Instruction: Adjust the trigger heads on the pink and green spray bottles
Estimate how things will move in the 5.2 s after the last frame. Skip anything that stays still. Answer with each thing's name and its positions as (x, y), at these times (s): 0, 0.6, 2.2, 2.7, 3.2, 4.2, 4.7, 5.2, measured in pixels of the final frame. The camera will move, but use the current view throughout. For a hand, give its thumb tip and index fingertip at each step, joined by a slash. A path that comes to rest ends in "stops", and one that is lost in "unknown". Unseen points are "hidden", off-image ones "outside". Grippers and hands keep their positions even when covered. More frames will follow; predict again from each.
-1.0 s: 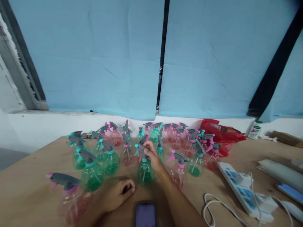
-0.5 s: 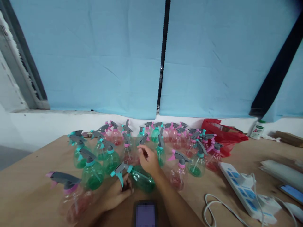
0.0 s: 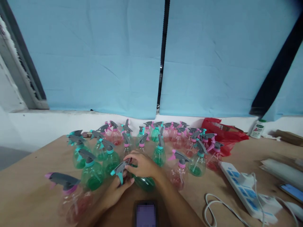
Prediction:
green spray bottle: (142, 180) (161, 133) (169, 161) stops
pink spray bottle: (73, 202) (73, 202) (73, 202) (74, 203) (114, 170) (141, 172) stops
left hand: (133, 178)/(135, 173) (135, 182)/(137, 173) (136, 187)/(138, 184) unknown
right hand: (126, 168)/(124, 162) (172, 128)/(176, 122) (157, 138)/(152, 133) (67, 206)/(59, 197) (115, 160)/(119, 154) (135, 162)/(130, 158) (137, 161)/(133, 161) (138, 162)/(135, 163)

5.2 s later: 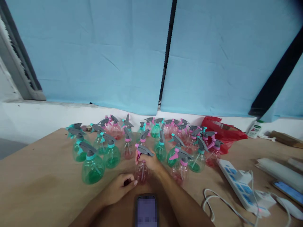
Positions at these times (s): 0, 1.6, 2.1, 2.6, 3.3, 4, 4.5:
pink spray bottle: (142, 168) (93, 178) (78, 196) stops
green spray bottle: (93, 167) (93, 167) (93, 167) (86, 167) (141, 160) (146, 166) (146, 166)
left hand: (139, 181)/(132, 189) (136, 185)/(136, 182) unknown
right hand: (140, 157)/(137, 158) (87, 157)/(91, 159) (66, 186)/(76, 183) (89, 155)/(84, 163) (143, 139)/(149, 131) (143, 152)/(140, 153) (143, 153)/(139, 152)

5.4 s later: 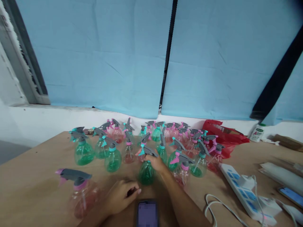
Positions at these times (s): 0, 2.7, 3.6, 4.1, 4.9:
green spray bottle: (146, 169) (94, 173) stops
green spray bottle: (113, 158) (118, 161) (142, 169) stops
right hand: (144, 156)/(139, 155) (119, 148)/(117, 147) (138, 155)/(134, 157) (139, 155)/(134, 156) (138, 154)/(133, 153)

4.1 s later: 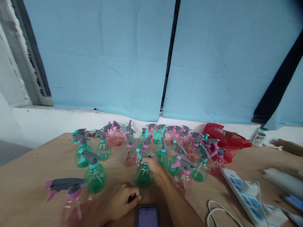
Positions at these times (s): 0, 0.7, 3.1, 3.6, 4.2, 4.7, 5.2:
green spray bottle: (143, 172) (143, 171) (113, 163) stops
pink spray bottle: (130, 154) (130, 154) (128, 155) (133, 164) (138, 170) (145, 172) (144, 171)
right hand: (140, 158)/(135, 159) (140, 157)/(135, 156) (128, 141)/(129, 135) (135, 146)/(133, 142) (132, 157)/(132, 156) (139, 162)/(138, 162) (140, 162)/(137, 160)

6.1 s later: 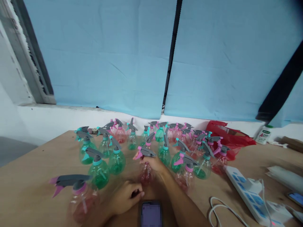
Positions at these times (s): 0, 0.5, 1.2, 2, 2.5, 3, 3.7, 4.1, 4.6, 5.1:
pink spray bottle: (147, 169) (142, 168) (131, 153) stops
pink spray bottle: (148, 143) (148, 143) (148, 143) (143, 154) (145, 160) (146, 167) (149, 170) stops
right hand: (142, 159)/(138, 158) (136, 157)/(133, 154) (126, 142)/(125, 136) (144, 138)/(144, 134) (149, 144)/(148, 141) (144, 150)/(145, 142) (145, 156)/(139, 156) stops

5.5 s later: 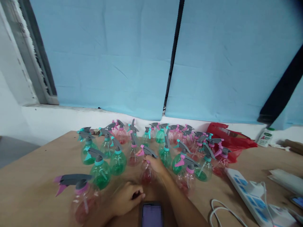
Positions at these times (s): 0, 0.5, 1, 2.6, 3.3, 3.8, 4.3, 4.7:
pink spray bottle: (148, 169) (147, 156) (148, 144) stops
green spray bottle: (165, 156) (165, 156) (165, 156) (162, 160) (147, 174) (145, 174) stops
right hand: (145, 158)/(138, 155) (147, 144)/(150, 137) (157, 141)/(156, 132) (163, 143)/(165, 141) (144, 158)/(146, 157) (141, 161)/(136, 159) stops

